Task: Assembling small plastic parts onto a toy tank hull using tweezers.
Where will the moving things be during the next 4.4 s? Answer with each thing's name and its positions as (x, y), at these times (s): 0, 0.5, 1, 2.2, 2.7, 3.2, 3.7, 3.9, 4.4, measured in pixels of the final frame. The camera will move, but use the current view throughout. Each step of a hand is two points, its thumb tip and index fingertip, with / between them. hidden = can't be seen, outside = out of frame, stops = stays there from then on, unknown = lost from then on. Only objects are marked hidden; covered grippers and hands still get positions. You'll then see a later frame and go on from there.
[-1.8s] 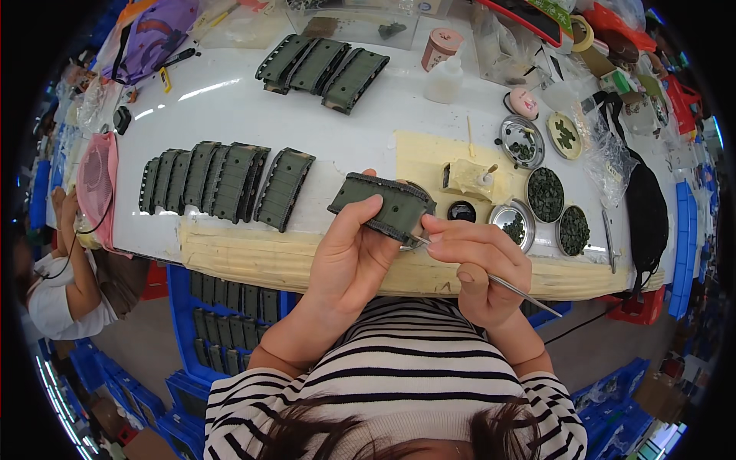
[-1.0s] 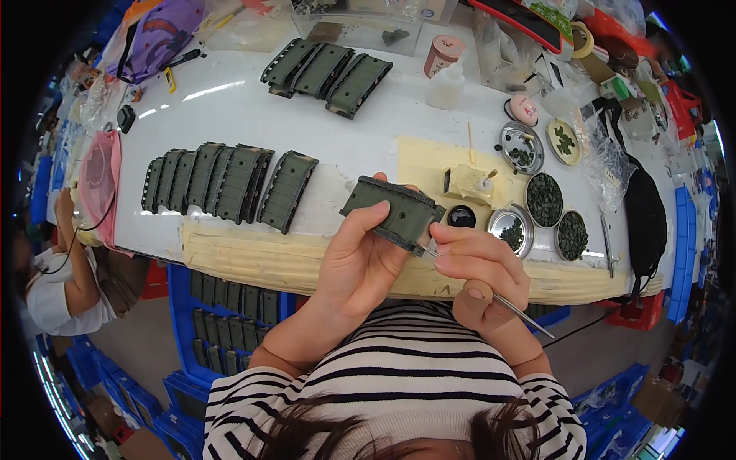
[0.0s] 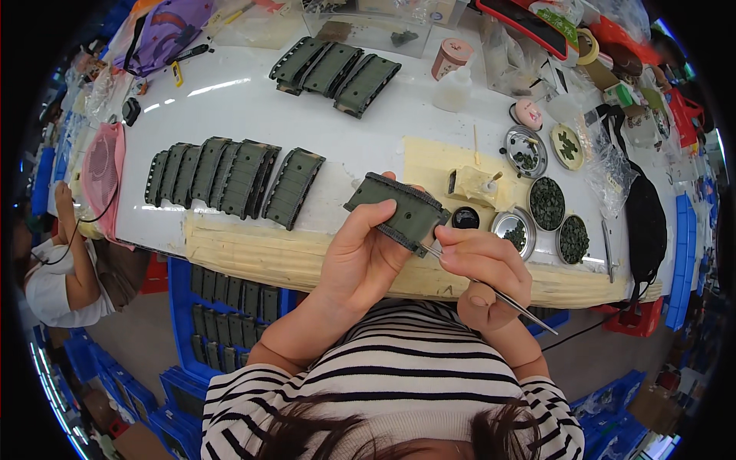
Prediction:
green toy tank hull: (399, 212) (401, 216) (400, 210) (404, 178) (416, 197) (409, 200) (406, 204) (408, 203) (402, 197)
metal tweezers: (491, 289) (492, 291) (490, 284) (498, 317) (475, 308) (466, 310) (460, 320) (469, 313) (497, 297)
left hand: (380, 204)/(393, 174) (380, 208)/(393, 178) (382, 201)/(395, 177) (349, 160)/(421, 178) (362, 176)/(419, 181) (355, 181)/(406, 169) (350, 191)/(395, 172) (355, 188)/(397, 169) (364, 191)/(371, 144)
right hand: (454, 276)/(446, 253) (465, 275)/(447, 256) (460, 280)/(446, 251) (446, 343)/(454, 275) (440, 273)/(439, 253) (433, 273)/(430, 242) (430, 285)/(430, 249) (428, 282)/(433, 245) (477, 323)/(453, 251)

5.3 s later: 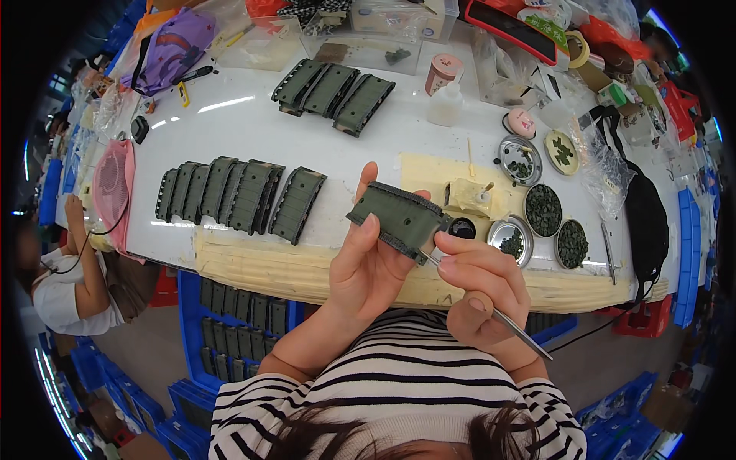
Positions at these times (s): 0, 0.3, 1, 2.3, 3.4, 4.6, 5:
green toy tank hull: (400, 219) (399, 220) (407, 210) (383, 215) (387, 216) (410, 221) (412, 222)
metal tweezers: (488, 306) (488, 304) (498, 298) (462, 313) (460, 311) (456, 303) (455, 306)
left hand: (365, 213)/(369, 165) (364, 214)/(369, 167) (353, 197)/(392, 166) (354, 209)/(355, 179) (353, 206)/(369, 184) (375, 198)/(411, 203) (376, 202)/(410, 208)
right hand: (453, 286)/(445, 261) (458, 282)/(444, 262) (457, 308)/(460, 261) (440, 250)/(442, 222) (433, 255)/(444, 226) (440, 253)/(439, 215) (441, 253)/(439, 222)

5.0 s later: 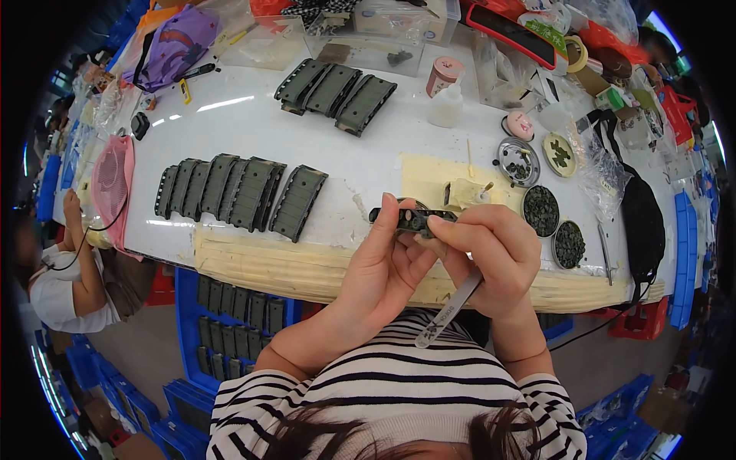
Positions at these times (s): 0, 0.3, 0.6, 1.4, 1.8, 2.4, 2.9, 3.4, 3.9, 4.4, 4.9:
green toy tank hull: (413, 220) (413, 219) (413, 218) (403, 191) (408, 192) (408, 207) (408, 210) (407, 210) (403, 210) (406, 213) (411, 212)
metal tweezers: (455, 302) (454, 302) (451, 302) (482, 299) (513, 318) (500, 306) (485, 311) (481, 310) (484, 306) (488, 299) (487, 294)
left hand: (378, 200)/(411, 206) (378, 199)/(414, 205) (378, 200)/(413, 206) (355, 177)/(416, 189) (361, 181)/(407, 176) (378, 207)/(385, 143) (381, 210)/(388, 146) (380, 210)/(386, 145) (378, 215)/(378, 146) (381, 217)/(383, 150) unknown
right hand: (442, 250)/(440, 219) (439, 253)/(439, 219) (438, 251)/(441, 218) (435, 250)/(470, 216) (462, 294)/(474, 234) (445, 299)/(458, 265) (434, 319)/(439, 269) (434, 323)/(436, 270) (439, 292)/(435, 269) (447, 281)/(437, 265) (449, 279)/(438, 265)

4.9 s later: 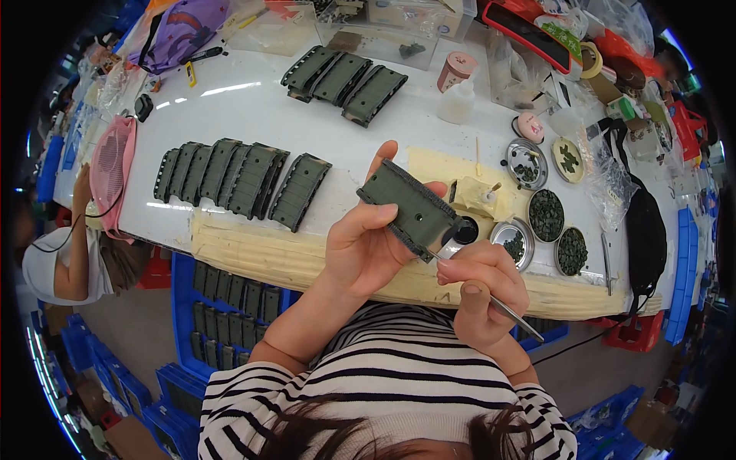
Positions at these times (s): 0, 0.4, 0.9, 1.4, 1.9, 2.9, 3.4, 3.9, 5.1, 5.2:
green toy tank hull: (416, 207) (419, 207) (408, 176) (408, 177) (437, 241) (435, 243) (437, 249) (443, 250) (443, 237) (441, 234)
metal tweezers: (489, 298) (503, 294) (534, 291) (529, 285) (515, 275) (552, 237) (556, 234) (560, 239) (552, 274) (549, 275)
right hand: (451, 279)/(441, 264) (482, 294)/(466, 265) (551, 314)/(510, 262) (541, 298)/(492, 260) (435, 286)/(498, 254) (552, 222)/(557, 216) (556, 216)/(560, 215) (555, 225)/(563, 223) (505, 247)/(512, 233) (496, 249)/(502, 233)

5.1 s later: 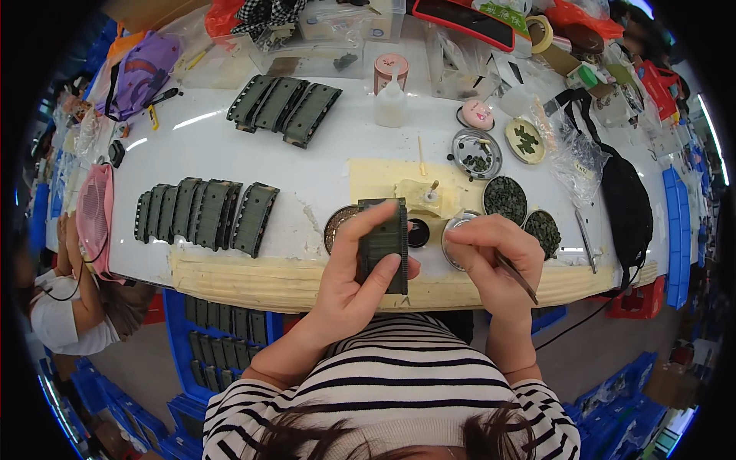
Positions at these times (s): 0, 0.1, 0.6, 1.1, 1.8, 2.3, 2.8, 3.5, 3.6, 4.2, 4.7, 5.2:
green toy tank hull: (383, 245) (382, 242) (387, 246) (391, 248) (383, 252) (360, 239) (295, 223) (376, 246) (378, 245) (374, 245) (379, 251) (384, 251)
metal tweezers: (506, 266) (502, 268) (478, 285) (449, 293) (432, 310) (557, 244) (554, 254) (499, 278) (478, 289) (450, 296) (415, 301) (409, 309)
left hand: (395, 260)/(389, 206) (396, 263)/(408, 236) (393, 262)/(367, 205) (393, 267)/(384, 217) (390, 266)/(379, 216) (367, 248)/(358, 207) (294, 221)/(289, 189) (378, 246)/(381, 203) (380, 245)/(402, 233) (381, 250)/(368, 200) (386, 264)/(377, 205) (385, 270)/(378, 207)
right hand: (452, 244)/(454, 230) (441, 248)/(442, 232) (429, 238)/(435, 225) (429, 238)/(429, 218) (427, 262)/(416, 230) (549, 230)/(552, 224) (551, 234)/(556, 234) (436, 249)/(440, 235) (412, 256)/(412, 243) (407, 251)/(412, 234) (400, 251)/(397, 225) (397, 253)/(391, 237)

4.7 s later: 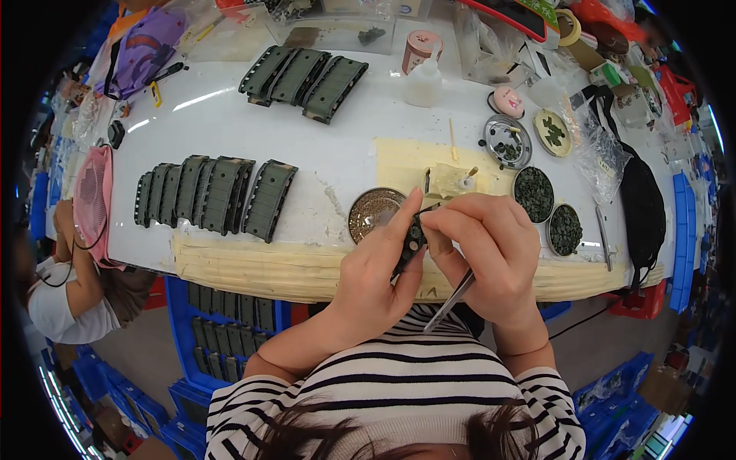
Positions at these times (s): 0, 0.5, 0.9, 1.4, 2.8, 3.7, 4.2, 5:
green toy tank hull: (412, 240) (417, 240) (418, 237) (404, 236) (409, 263) (408, 259) (406, 246) (404, 251)
metal tweezers: (454, 297) (446, 305) (461, 303) (522, 223) (534, 255) (533, 233) (547, 287) (522, 256)
thin glue applicator stick: (471, 174) (471, 174) (471, 174) (471, 174) (479, 211) (493, 180) (517, 213) (471, 215)
left hand: (416, 253)/(413, 190) (414, 260)/(416, 193) (418, 259)/(418, 196) (407, 253)/(409, 216) (396, 235)/(434, 220) (395, 236)/(431, 215) (413, 264)/(403, 202) (424, 269)/(412, 212)
right hand: (437, 241)/(439, 214) (432, 243)/(431, 226) (426, 243)/(435, 222) (499, 180)/(502, 162) (493, 212)/(488, 199) (504, 177)/(508, 172) (518, 209)/(521, 201) (481, 213)/(474, 204)

